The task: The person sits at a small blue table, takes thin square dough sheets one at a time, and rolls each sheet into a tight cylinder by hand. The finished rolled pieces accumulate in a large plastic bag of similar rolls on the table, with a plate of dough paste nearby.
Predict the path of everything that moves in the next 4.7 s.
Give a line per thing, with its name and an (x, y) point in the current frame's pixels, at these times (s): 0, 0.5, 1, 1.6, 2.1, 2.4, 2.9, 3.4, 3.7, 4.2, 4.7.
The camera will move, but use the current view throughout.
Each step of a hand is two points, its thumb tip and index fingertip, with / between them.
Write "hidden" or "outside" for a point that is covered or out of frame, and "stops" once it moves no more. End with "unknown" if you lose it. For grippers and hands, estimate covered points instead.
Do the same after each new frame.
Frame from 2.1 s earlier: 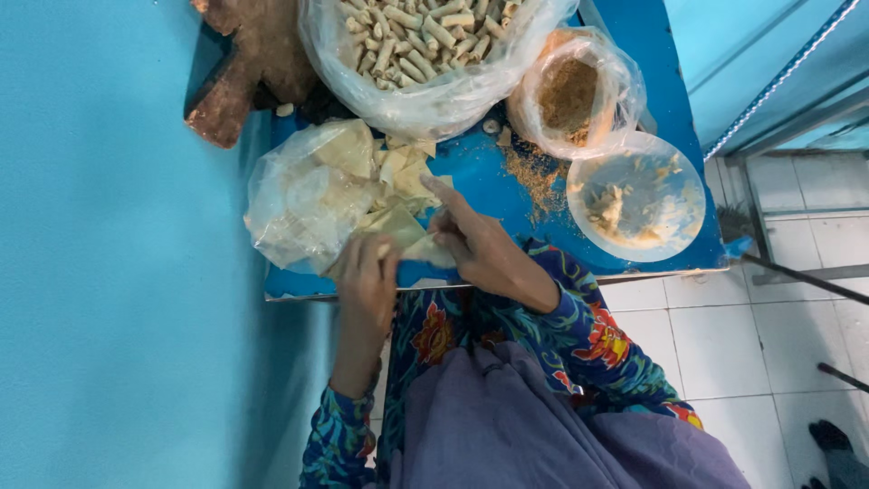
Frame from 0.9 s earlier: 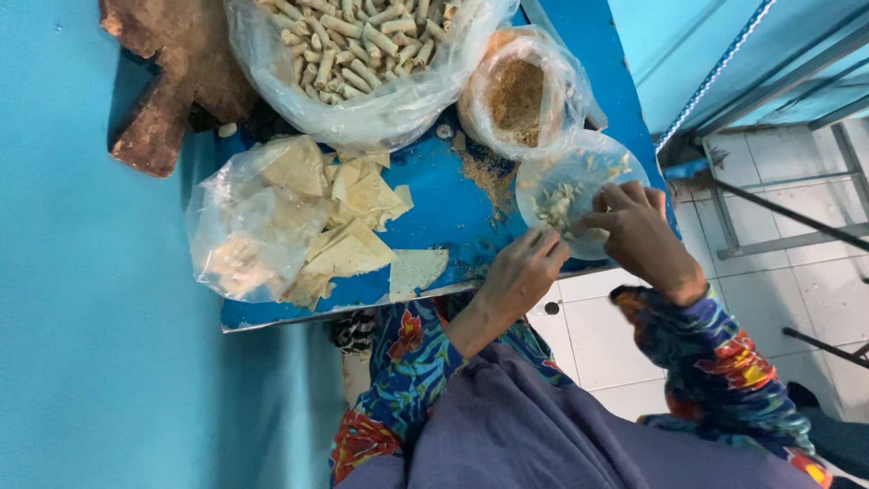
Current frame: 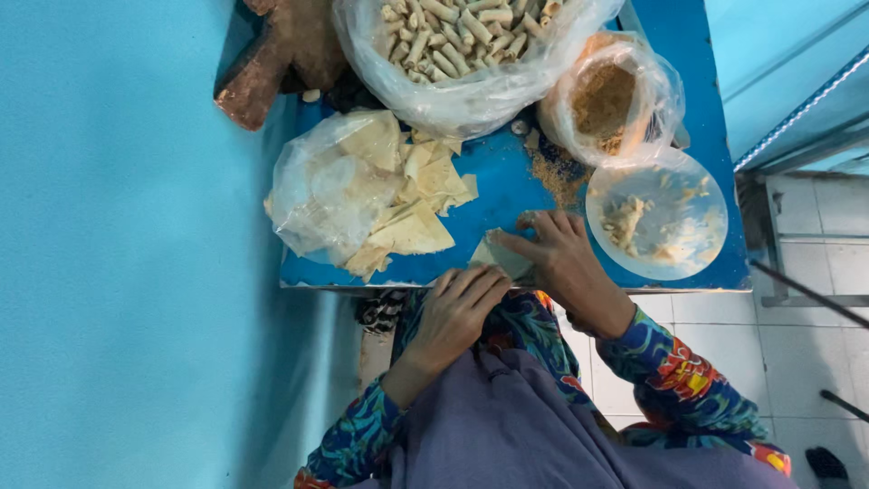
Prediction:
left hand: (489, 300)/(505, 278) (477, 289)/(479, 272) (477, 281)/(477, 267) (470, 274)/(456, 267) (469, 277)/(459, 273) (476, 278)/(468, 277) (491, 297)/(484, 273) (477, 275)/(484, 266) (481, 281)/(487, 263) (481, 255)/(480, 258) (479, 263)/(478, 260)
right hand: (511, 286)/(492, 235) (509, 254)/(491, 226) (599, 115)/(588, 101) (572, 91)/(593, 60) (503, 288)/(487, 264) (522, 265)/(523, 243) (509, 269)/(510, 247) (499, 269)/(495, 247) (499, 264)/(498, 244) (492, 254)/(488, 226) (510, 273)/(490, 241)

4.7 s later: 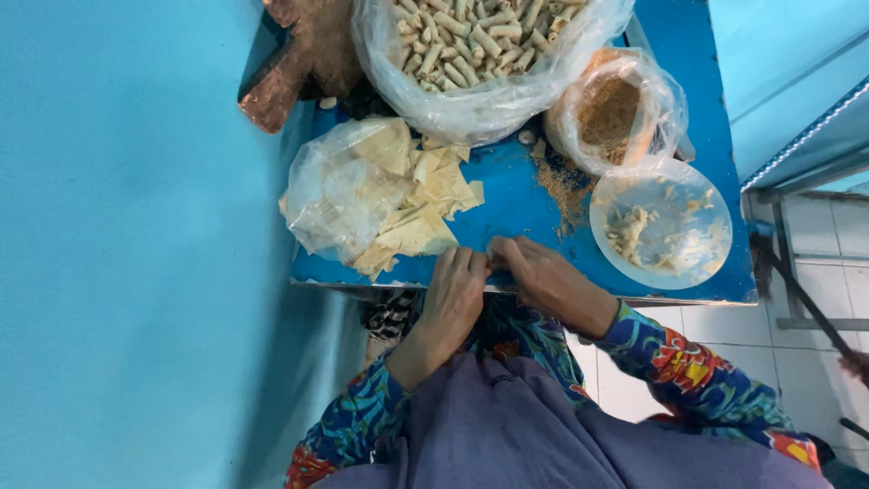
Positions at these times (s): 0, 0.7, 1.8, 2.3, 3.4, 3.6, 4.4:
thin pale dough sheet: (489, 262) (484, 245) hidden hidden hidden hidden hidden
thin pale dough sheet: hidden hidden (474, 214) (481, 210) (504, 224) (503, 212) (494, 258)
left hand: (485, 268)/(484, 265) (476, 285)/(460, 247) (456, 258)/(451, 242) (465, 235)/(458, 217) (497, 229)/(491, 210) (482, 224)/(490, 216) (616, 331)/(633, 283)
right hand: (515, 279)/(495, 247) (503, 255)/(481, 215) (489, 201)/(475, 169) (478, 129)/(478, 90) (519, 215)/(517, 167) (533, 215)/(539, 173) (666, 243)/(639, 218)

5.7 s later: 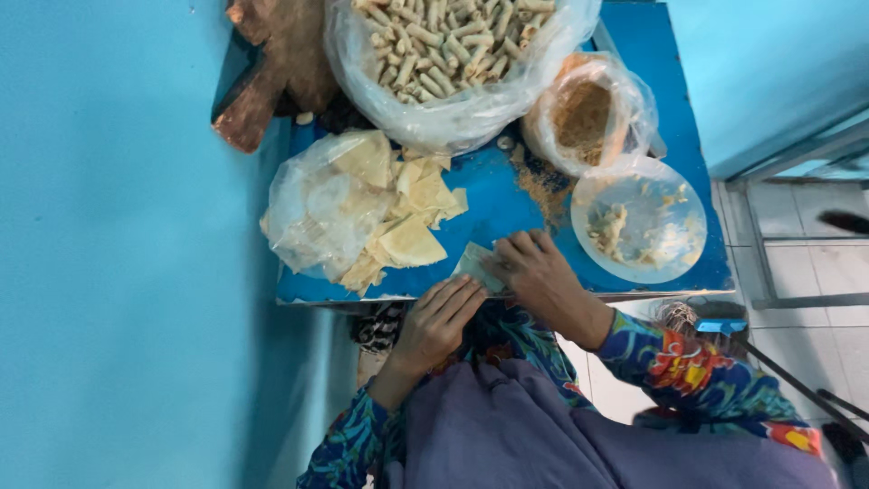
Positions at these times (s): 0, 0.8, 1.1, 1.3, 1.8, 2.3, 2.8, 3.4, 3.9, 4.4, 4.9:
thin pale dough sheet: (478, 268) (487, 266) (487, 266) (473, 266) (488, 268) (482, 267) (474, 262) (474, 259) (472, 254) (472, 262) (468, 252)
left hand: (461, 306)/(480, 290) (455, 293)/(468, 278) (462, 283)/(448, 276) (463, 285)/(450, 279) (469, 282)/(464, 277) (482, 297)/(479, 276) (467, 272)/(469, 267) (478, 268)/(471, 270) (465, 269)/(464, 265) (463, 288)/(464, 262) (440, 281)/(424, 249)
right hand: (503, 280)/(481, 257) (550, 98)/(570, 63) (506, 216)/(512, 200) (489, 291)/(470, 270) (512, 252)/(515, 236) (507, 282)/(492, 259) (479, 270)/(476, 249) (481, 266)/(481, 245) (496, 276)/(478, 251) (500, 279)/(485, 254) (487, 255)/(461, 217)

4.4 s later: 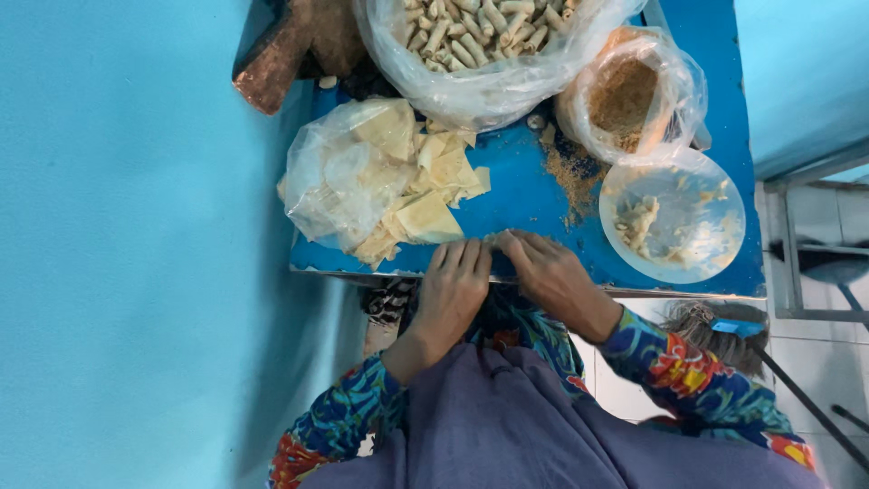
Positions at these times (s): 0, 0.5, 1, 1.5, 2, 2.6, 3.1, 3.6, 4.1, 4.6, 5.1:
thin pale dough sheet: hidden (431, 217) (420, 214) (425, 213) (504, 189) (497, 251) stops
left hand: (478, 269)/(482, 243) (455, 260)/(441, 226) (433, 258)/(430, 226) (420, 253)/(421, 236) (443, 251)/(433, 235) (494, 285)/(491, 266) (626, 311)/(648, 274) (617, 304)/(648, 275) (603, 317)/(628, 293) (492, 288)/(498, 265) (475, 283)/(490, 270)
right hand: (517, 264)/(504, 236) (506, 237)/(483, 196) (451, 238)/(438, 213) (447, 228)/(441, 190) (521, 209)/(520, 184) (705, 236)/(663, 204) (681, 245)/(650, 229) (689, 248)/(653, 211) (617, 232)/(593, 223) (511, 253)/(492, 215) (525, 267)/(504, 253)

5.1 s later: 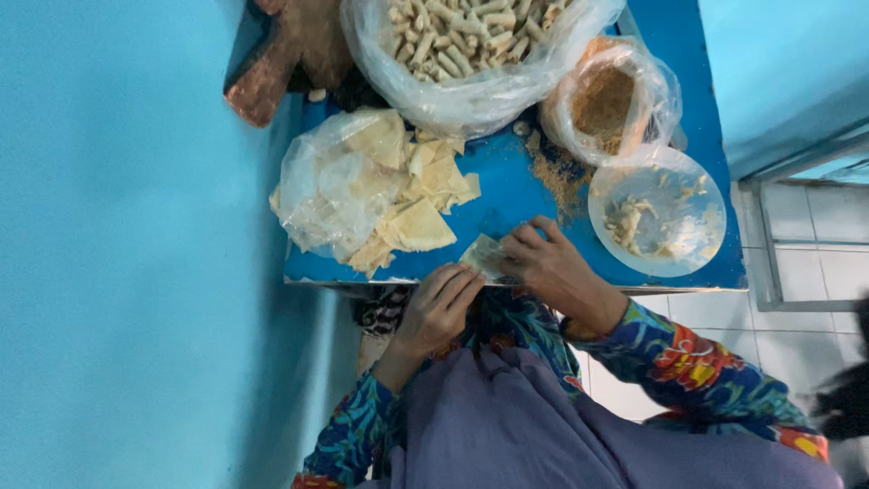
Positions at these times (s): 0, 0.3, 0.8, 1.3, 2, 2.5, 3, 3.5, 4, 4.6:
left hand: (467, 290)/(482, 276) (468, 289)/(479, 276) (468, 287)/(478, 276) (465, 283)/(469, 274) (465, 268)/(457, 265) (477, 279)/(477, 266) (476, 286)/(478, 264) (467, 277)/(478, 261) (470, 278)/(476, 258) (472, 254)/(471, 248)
right hand: (516, 271)/(494, 258) (503, 258)/(475, 234) (599, 109)/(598, 100) (572, 85)/(602, 47) (512, 278)/(498, 253) (517, 258)/(515, 229) (517, 261)/(507, 227) (498, 276)/(487, 231) (498, 267)/(477, 224) (492, 254)/(481, 215)

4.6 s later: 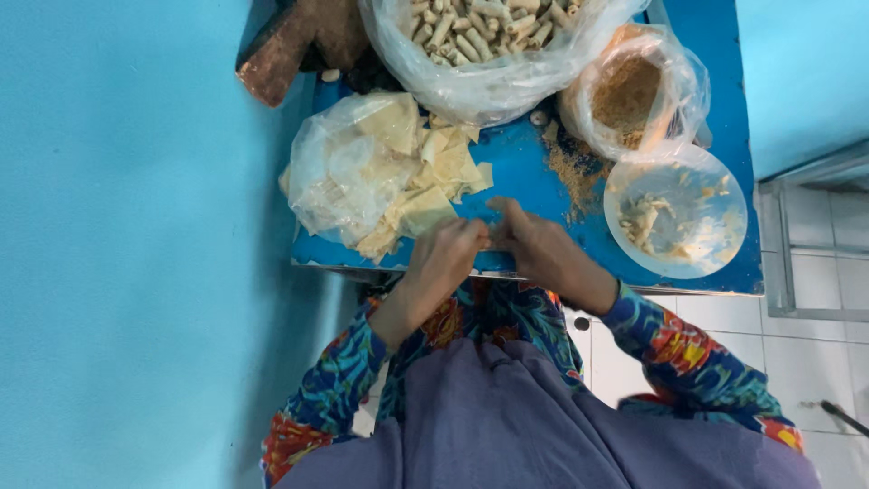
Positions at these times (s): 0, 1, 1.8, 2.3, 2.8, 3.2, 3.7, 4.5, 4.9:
thin pale dough sheet: hidden hidden (422, 210) (486, 163) (504, 249) (500, 248) stops
left hand: (481, 245)/(480, 239) (491, 243)/(471, 201) (418, 247)/(420, 229) (436, 247)/(430, 222) (489, 279)/(486, 262) (486, 279)/(484, 265) (486, 275)/(483, 263) stops
right hand: (501, 246)/(492, 206) (512, 245)/(498, 193) (443, 227)/(435, 185) (507, 165)/(518, 134) (534, 256)/(505, 224) (511, 258)/(492, 219) (622, 92)/(613, 70) (567, 140)/(583, 115) (521, 267)/(510, 247)

